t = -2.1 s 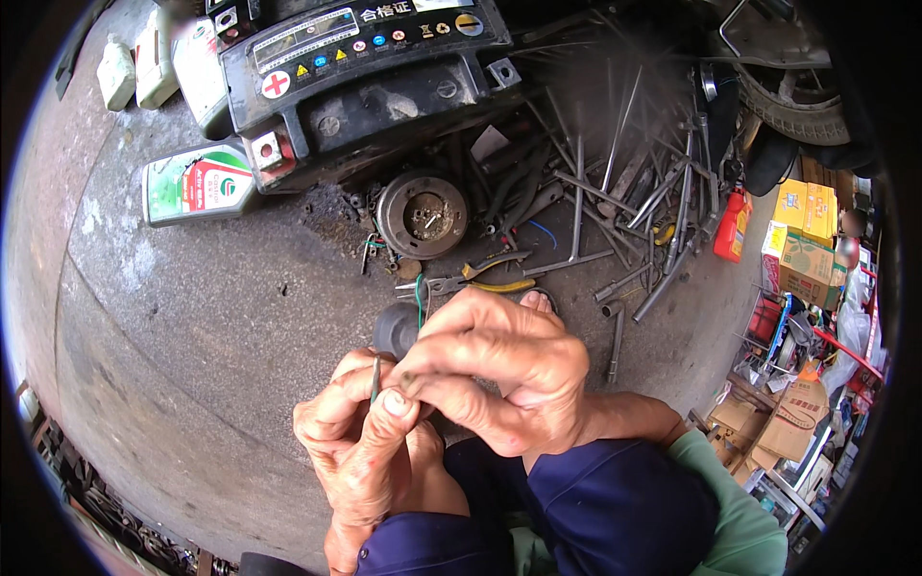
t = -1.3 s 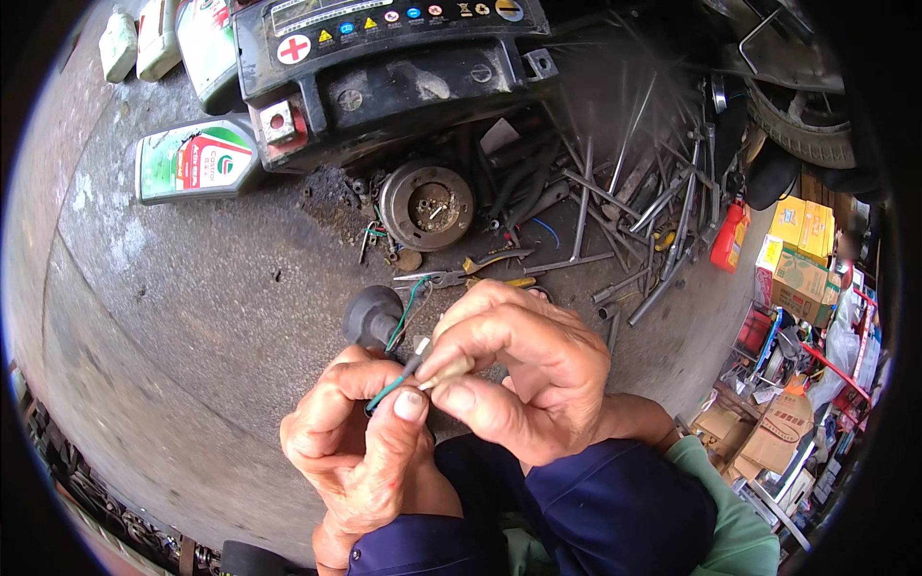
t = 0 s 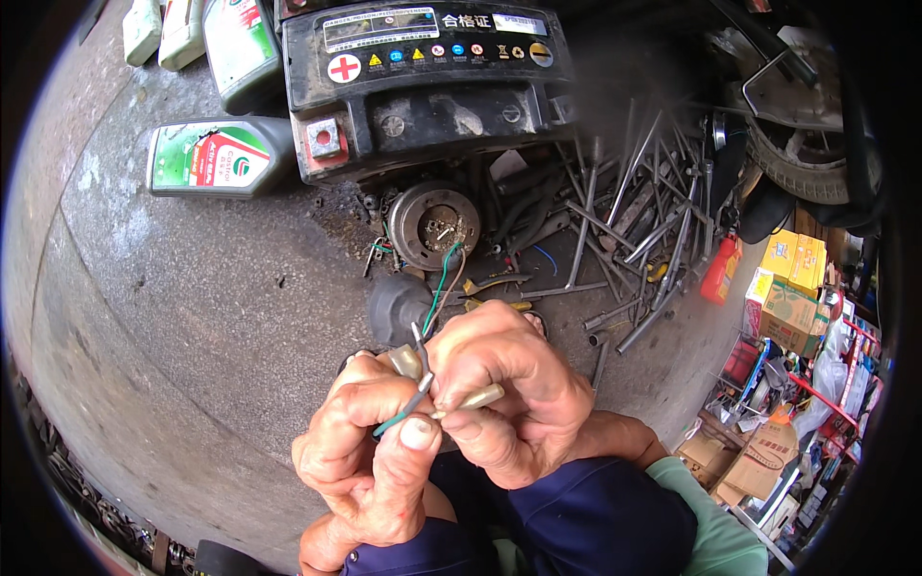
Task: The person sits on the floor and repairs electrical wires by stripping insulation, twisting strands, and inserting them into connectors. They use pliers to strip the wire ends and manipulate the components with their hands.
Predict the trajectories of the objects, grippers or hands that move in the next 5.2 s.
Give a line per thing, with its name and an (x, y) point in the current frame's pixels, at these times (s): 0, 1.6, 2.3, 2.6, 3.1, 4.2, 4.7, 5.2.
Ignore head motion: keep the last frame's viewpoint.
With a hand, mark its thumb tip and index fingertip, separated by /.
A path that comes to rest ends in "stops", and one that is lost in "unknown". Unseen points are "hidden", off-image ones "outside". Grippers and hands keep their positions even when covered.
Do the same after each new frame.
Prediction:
wiring harness with black rubber boot and connectors: (412, 331) (427, 340) (417, 344) (431, 350) (440, 361) (451, 361) (432, 351) (443, 359)
short blue wire: (547, 256) (547, 256) (547, 256) (547, 256) hidden (505, 310) (469, 377) (502, 346)
left hand: (430, 427)/(424, 411) (409, 424)/(393, 386) (422, 416)/(405, 375) (416, 404)/(407, 382) (392, 380)/(404, 364) (430, 359)/(409, 326) (391, 358)/(369, 379) (395, 359)/(378, 360)
right hand: (426, 423)/(445, 398) (425, 413)/(430, 382) (431, 399)/(455, 376) (437, 407)/(443, 383) (558, 249)/(560, 239) (541, 354)/(522, 356) (515, 390)/(503, 384) (548, 347)/(541, 339)

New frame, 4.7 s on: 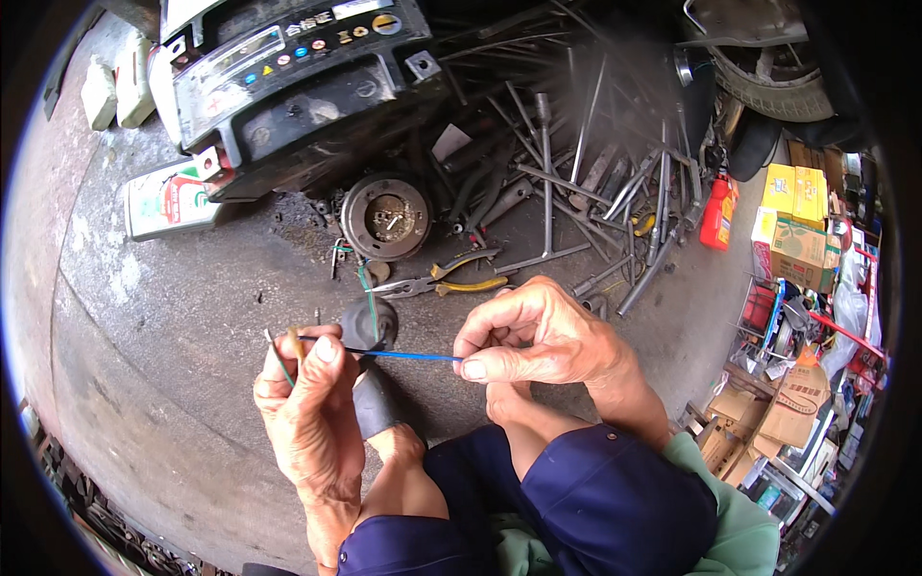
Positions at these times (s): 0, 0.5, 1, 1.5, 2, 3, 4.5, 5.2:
wiring harness with black rubber boot and connectors: (367, 334) (386, 342) (337, 329) hidden hidden (412, 409) (380, 390) (360, 393)
short blue wire: (403, 356) (442, 317) (489, 244) hidden hidden (351, 390) (334, 353) hidden
yellow-handled needle-nose pliers: (434, 282) (434, 282) (434, 282) hidden hidden (438, 285) (412, 353) (394, 363)
left hand: (325, 345)/(312, 368) (334, 346)/(321, 350) (339, 350)/(312, 323) (397, 395)/(399, 379) unknown
right hand: (466, 366)/(456, 361) (490, 315)/(477, 307) (496, 299)/(493, 290) (422, 391)/(393, 363) outside (454, 291)/(448, 264) (423, 392)/(407, 330) (411, 394)/(397, 320)

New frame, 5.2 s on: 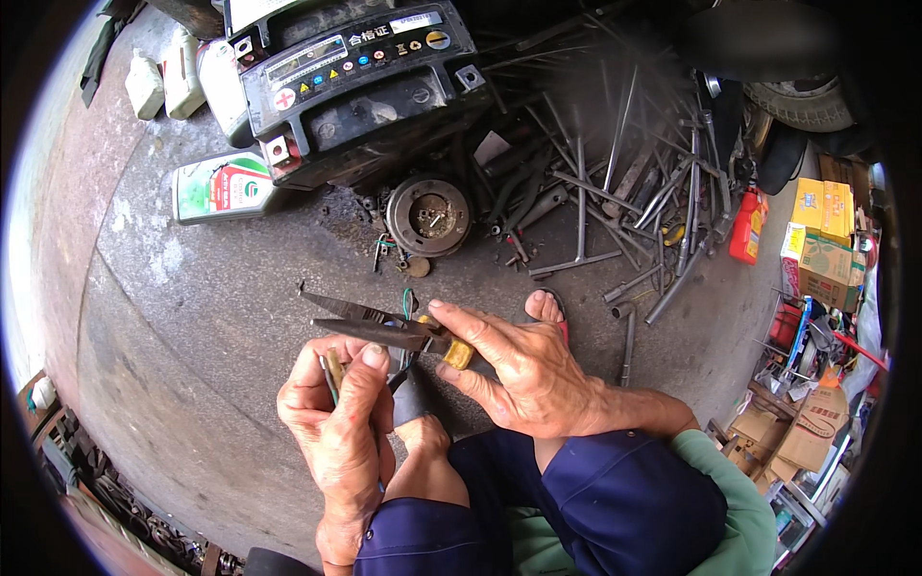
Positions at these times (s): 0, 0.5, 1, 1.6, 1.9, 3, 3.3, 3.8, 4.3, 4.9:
wiring harness with black rubber boot and connectors: (401, 367) (354, 370) (393, 317) (400, 318) (391, 319) (372, 313) (442, 329) (394, 303) (416, 336) (418, 347)
short blue wire: hidden hidden hidden hidden (403, 346) (422, 346) (422, 444) (402, 403) (440, 449) (445, 425)
yellow-handled needle-nose pliers: (435, 340) (434, 340) (438, 352) (438, 358) (438, 367) (456, 366) (440, 374) (445, 397) (487, 294) (550, 265)
left hand: (368, 344)/(365, 355) (392, 348)/(387, 358) (396, 351)/(387, 354) (390, 348)/(375, 350) (386, 359)/(380, 374) (448, 375)/(429, 371) (409, 391)/(419, 374) (457, 399)/(407, 410) (467, 411)/(427, 452) (398, 376)/(417, 384)
right hand: (446, 377)/(439, 306) (451, 373)/(439, 296) (448, 383)/(443, 345) (454, 389)/(444, 339) (455, 397)/(445, 339) (475, 401)/(467, 347) (464, 407)/(467, 344) (465, 447)/(435, 407) (473, 338)/(468, 335) (555, 281)/(569, 248)

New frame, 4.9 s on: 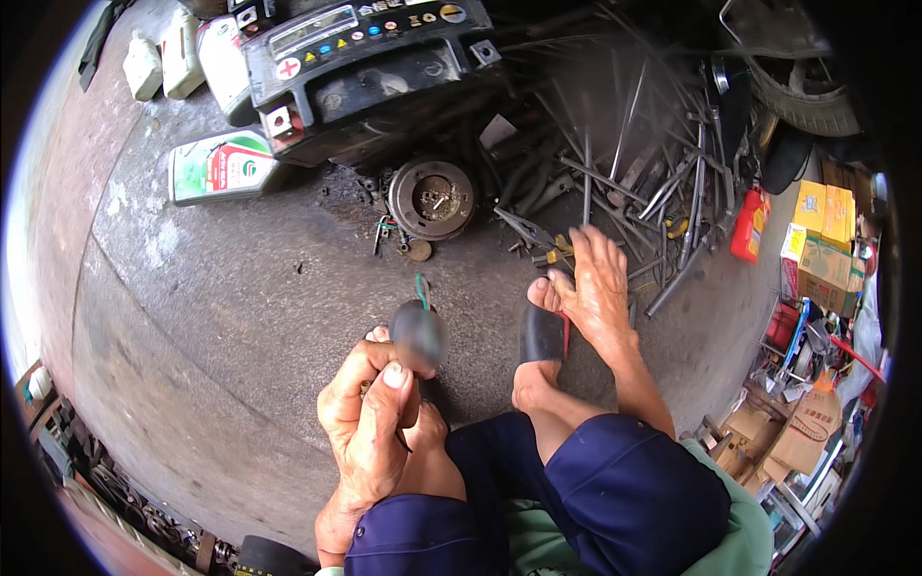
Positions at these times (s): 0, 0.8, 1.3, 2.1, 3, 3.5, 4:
wiring harness with black rubber boot and connectors: (415, 334) (413, 331) (407, 327) (436, 341) (405, 325) (391, 347) (416, 351)
short blue wire: (443, 416) (449, 385) (445, 379) (452, 372) (406, 387) (425, 350) (467, 348)
left hand: (394, 365)/(414, 373) (458, 398)/(448, 372) (445, 390)/(437, 373) (450, 390)/(443, 379) (440, 381)/(425, 369) (422, 357)/(409, 363) (356, 323)/(414, 326)
right hand: (554, 269)/(568, 235) (472, 382)/(481, 362) (458, 363)/(481, 386) (475, 378)/(478, 361) (455, 359)/(458, 371) (446, 353)/(424, 335) (514, 275)/(486, 287)

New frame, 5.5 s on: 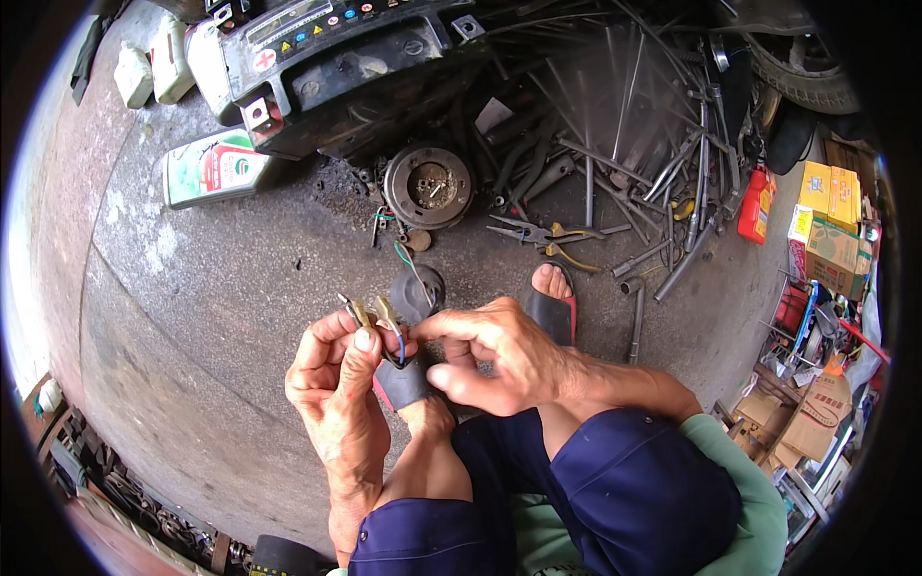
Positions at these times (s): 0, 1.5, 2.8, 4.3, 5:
wiring harness with black rubber boot and connectors: (403, 307) (420, 324) (461, 341) (374, 310) (409, 317)
short blue wire: hidden (466, 347) (491, 344) hidden hidden
left hand: (364, 335)/(359, 317) (443, 370)/(428, 360) (438, 338)/(440, 331) (420, 347)/(408, 344) (419, 348)/(417, 352)
right hand: (446, 368)/(421, 337) (451, 360)/(456, 351) (451, 360)/(448, 333) (445, 346)/(437, 329) (440, 345)/(440, 333)

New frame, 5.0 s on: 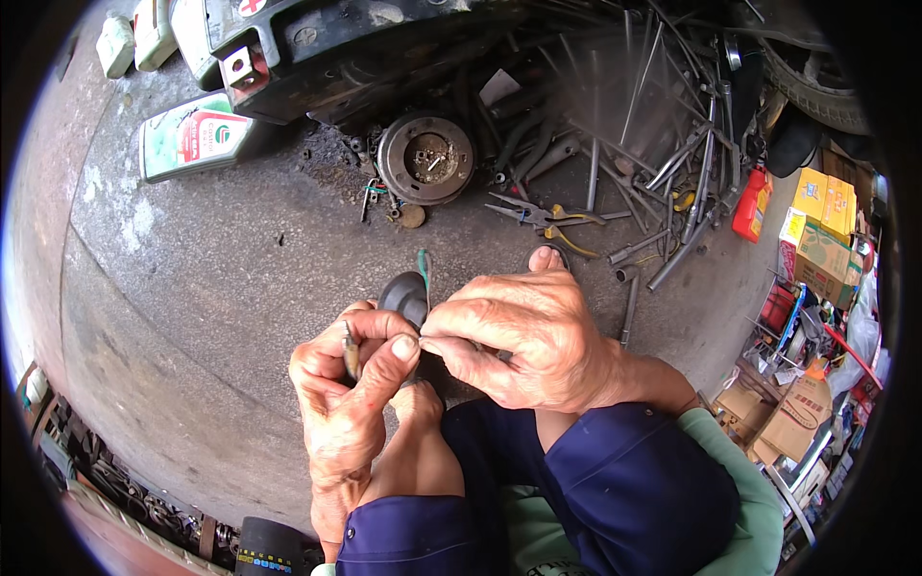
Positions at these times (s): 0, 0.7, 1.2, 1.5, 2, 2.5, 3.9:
wiring harness with black rubber boot and connectors: (405, 308) (423, 329) (423, 336) (431, 331) (427, 291) (427, 282) (384, 297)
short blue wire: hidden (456, 307) (442, 326) (449, 335) (460, 349) hidden (490, 325)
left hand: (417, 344)/(413, 347) (394, 329)/(395, 309) (376, 314)/(399, 302) (384, 316)/(403, 304) (421, 355)/(426, 343) (439, 361)/(436, 346) (443, 365)/(429, 343)
right hand: (440, 340)/(441, 328) (474, 308)/(472, 300) (463, 327)/(462, 311) (477, 316)/(474, 313) (479, 351)/(484, 338) (488, 354)/(488, 351) (475, 339)/(480, 322)

